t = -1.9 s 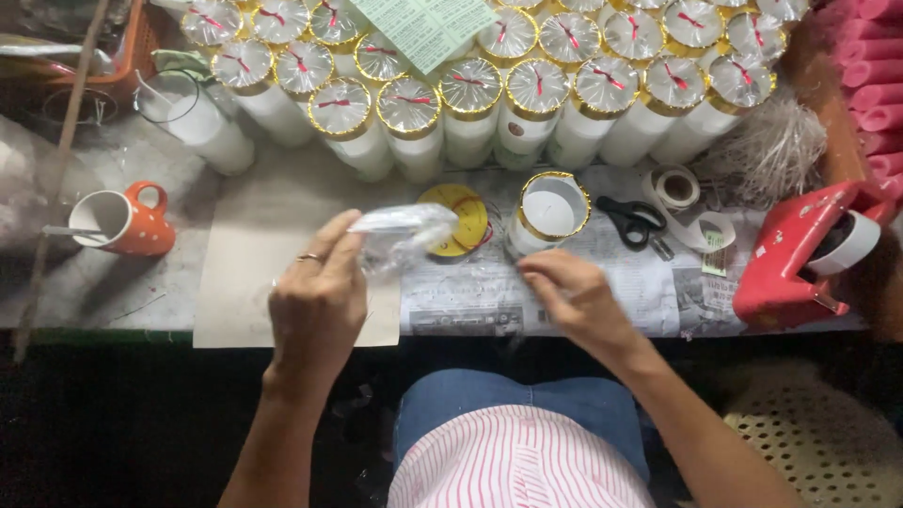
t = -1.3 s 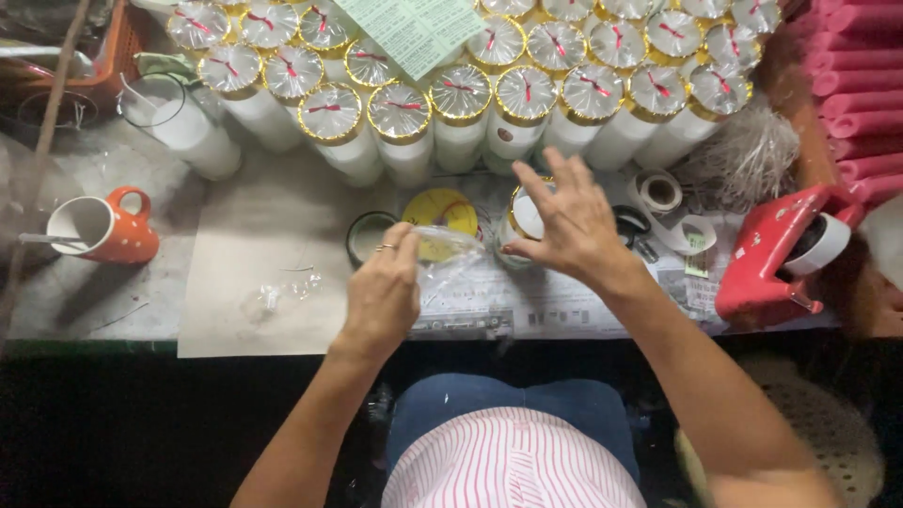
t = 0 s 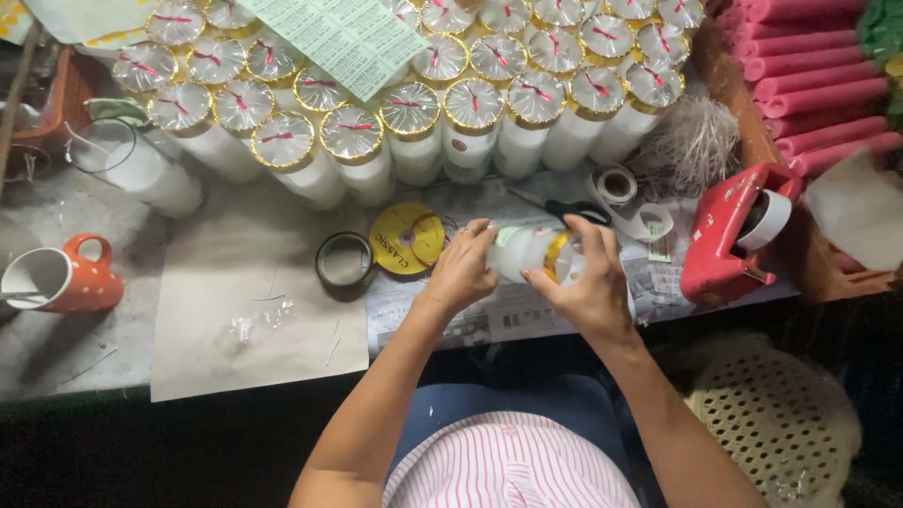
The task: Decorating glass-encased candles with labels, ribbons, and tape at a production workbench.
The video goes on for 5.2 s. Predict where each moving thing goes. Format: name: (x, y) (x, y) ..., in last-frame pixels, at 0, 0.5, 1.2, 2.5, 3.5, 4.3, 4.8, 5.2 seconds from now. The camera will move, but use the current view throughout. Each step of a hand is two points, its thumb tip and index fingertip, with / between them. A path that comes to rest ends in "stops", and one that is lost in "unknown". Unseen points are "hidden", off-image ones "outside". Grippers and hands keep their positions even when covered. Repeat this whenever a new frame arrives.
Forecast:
white glass candle with gold rim: (533, 254) (518, 226) (518, 226) (518, 226) (535, 244) (518, 264) stops
clear plastic wrapping sheet: (487, 275) (477, 271) (520, 187) (562, 178) (559, 228) (489, 278) stops
left hand: (490, 275)/(496, 232) (474, 252)/(458, 227) (475, 190)/(460, 165) (538, 255)/(559, 158) (588, 140)/(541, 180) (403, 265)/(407, 267) (419, 272)/(395, 256) (403, 239)/(400, 253)
right hand: (529, 275)/(570, 215) (546, 193)/(549, 168) (568, 180)/(567, 174) (704, 61)/(697, 53) (597, 270)/(592, 267) (606, 244)/(602, 239) stops

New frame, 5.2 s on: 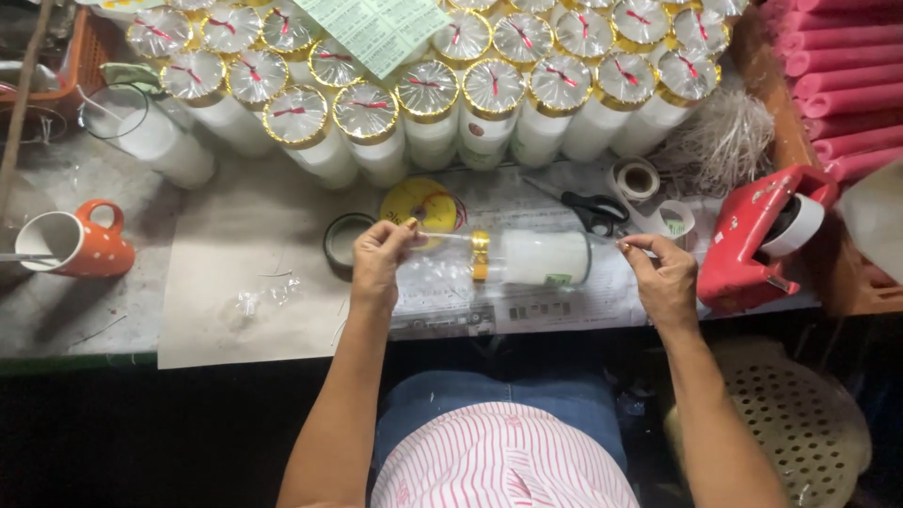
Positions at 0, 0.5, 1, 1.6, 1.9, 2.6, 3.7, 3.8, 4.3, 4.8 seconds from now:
clear plastic wrapping sheet: (502, 271) (517, 274) (516, 268) (514, 266) (510, 263) (519, 267) (520, 258) stops
left hand: (414, 224)/(410, 238) (500, 275)/(496, 204) (494, 269)/(492, 238) (489, 248)/(477, 248) (487, 242)/(466, 248) (493, 298)/(496, 247) (482, 284)/(501, 234) stops
right hand: (626, 244)/(625, 239) (619, 246)/(611, 241) (561, 268)/(562, 237) (576, 251)/(582, 250) (578, 249)/(586, 250) (829, 286)/(825, 296) (606, 255)/(606, 250) (591, 242)/(593, 233) (559, 220)/(570, 201) (814, 270)/(812, 272)

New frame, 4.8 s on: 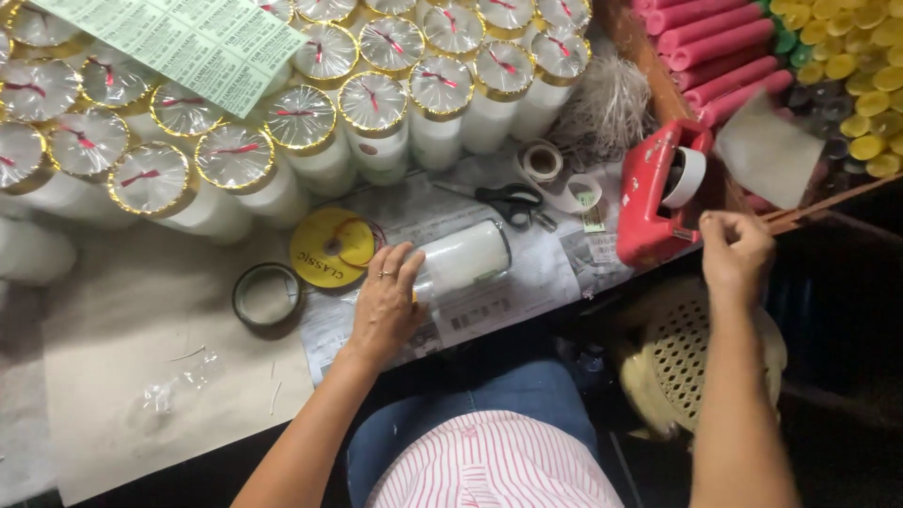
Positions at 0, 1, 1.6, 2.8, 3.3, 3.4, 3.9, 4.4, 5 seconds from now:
white glass candle with gold rim: (457, 262) (456, 264) (454, 262) (452, 236) (451, 265) (448, 257) (444, 263) (455, 258) (457, 260)
clear plastic wrapping sheet: (450, 268) (448, 270) (441, 270) (452, 240) (449, 266) (447, 258) (444, 263) (458, 266) (459, 271)
left hand: (417, 301)/(419, 254) (420, 306)/(421, 255) (428, 306)/(395, 248) (446, 275)/(414, 220) (458, 236)/(447, 191) (462, 231)/(460, 211) (462, 261)/(455, 232) (464, 253)/(459, 236) (463, 250)/(451, 238)
right hand: (710, 216)/(710, 217) (575, 260)/(565, 253) (421, 261)/(427, 236) (441, 283)/(467, 223) (444, 287)/(465, 236) (455, 268)/(457, 253) (460, 245)/(454, 247) (684, 217)/(684, 221) (644, 266)/(633, 275)

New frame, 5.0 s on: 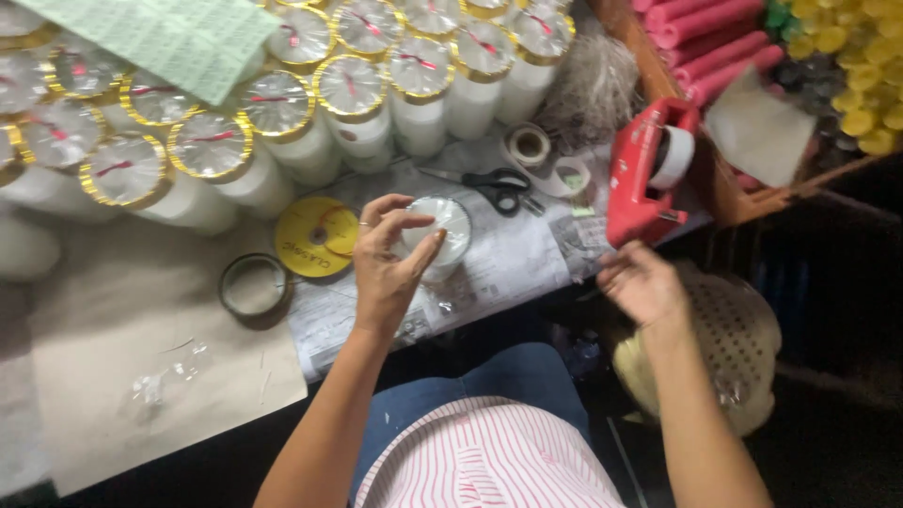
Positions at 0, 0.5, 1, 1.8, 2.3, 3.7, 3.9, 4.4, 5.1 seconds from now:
white glass candle with gold rim: (437, 243) (434, 233) (436, 241) (438, 242) (437, 242) (467, 240) (439, 233) (439, 245) (432, 234)
clear plastic wrapping sheet: (440, 254) (434, 244) (436, 250) (440, 250) (437, 253) (453, 216) (432, 208) (437, 215) (429, 210)
left hand: (443, 232)/(431, 221) (435, 229)/(430, 223) (432, 232)/(431, 227) (430, 231)/(431, 225) (416, 232)/(428, 225) (503, 276)/(450, 209) (467, 266)/(413, 198) (441, 205)/(434, 212) (334, 271)/(326, 246)
right hand: (632, 247)/(621, 256) (447, 240)/(452, 230) (449, 174)/(447, 171) (669, 238)/(671, 239) (485, 250)/(480, 241) (494, 256)/(506, 180) (457, 184)/(462, 195) (413, 265)/(417, 195) (620, 84)/(614, 85)

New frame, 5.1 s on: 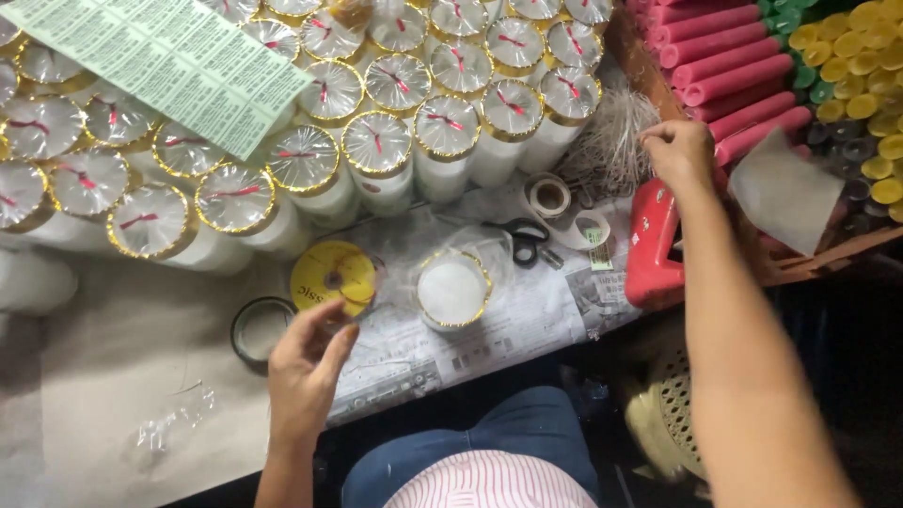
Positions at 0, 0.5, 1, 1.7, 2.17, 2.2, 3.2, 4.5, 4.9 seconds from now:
clear plastic wrapping sheet: (451, 275) (451, 275) (451, 275) (451, 275) (451, 275) (451, 275) (453, 284) (469, 283) (485, 274)
short white string: hidden hidden (675, 91) (441, 400) (495, 452) (509, 437) (501, 216) hidden hidden
left hand: (353, 331)/(346, 303) (345, 343)/(345, 325) (396, 373)/(407, 363) (440, 379)/(438, 368) (431, 359)/(411, 334) (421, 356)/(393, 327) (487, 306)/(472, 241) (475, 272)/(479, 279) (479, 279)/(472, 286)
right hand: (646, 138)/(640, 138) (632, 137)/(629, 135) (657, 162)/(642, 164) (474, 421)/(455, 373) (525, 376)/(498, 396) (554, 362)/(519, 377) (451, 283)/(456, 282) (480, 283)/(502, 304) (509, 242)/(504, 240)

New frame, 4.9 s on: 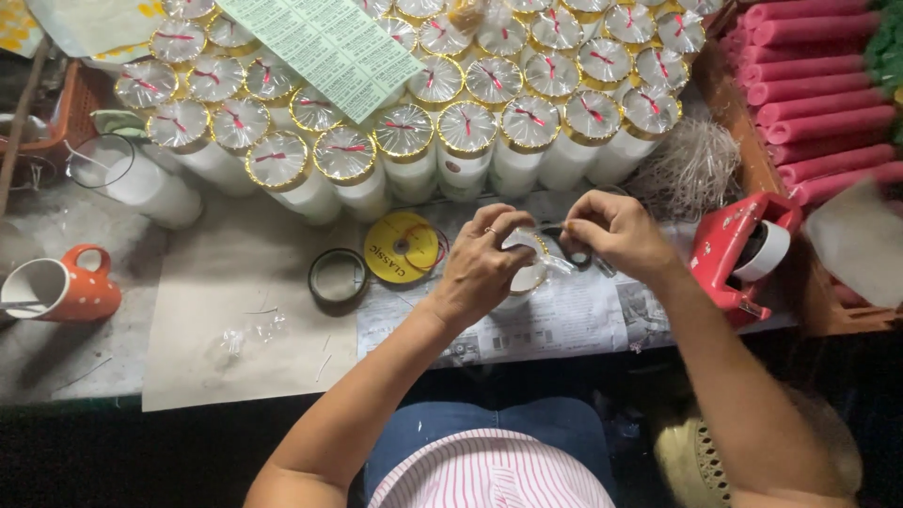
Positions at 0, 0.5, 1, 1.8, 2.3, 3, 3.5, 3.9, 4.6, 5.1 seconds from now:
white glass candle with gold rim: (521, 268) (521, 268) (521, 268) (733, 413) (497, 298) (494, 269) (494, 269) (494, 269) (488, 278) (486, 271)
clear plastic wrapping sheet: (540, 254) (541, 263) (542, 264) (687, 441) (512, 298) (499, 261) (512, 265) (512, 263) (507, 267) (501, 267)
short white string: hidden hidden (515, 208) (892, 237) (484, 224) (477, 217) (472, 213) hidden hidden hidden
left hand: (534, 256)/(527, 261) (528, 252)/(525, 261) (529, 243)/(528, 253) (745, 381)/(787, 388) (507, 279)/(508, 293) (500, 255)/(507, 263) (494, 249)/(504, 251) (496, 248)/(492, 252) (502, 246)/(494, 239) (487, 238)/(471, 239)
right hand: (567, 231)/(563, 228) (538, 240)/(530, 240) (559, 273)/(554, 282) (629, 329)/(630, 329) (509, 244)/(494, 250) (514, 207)/(513, 225) (551, 254)/(547, 267) (530, 282)/(519, 292) (502, 296)/(496, 308) (472, 298)/(473, 304)

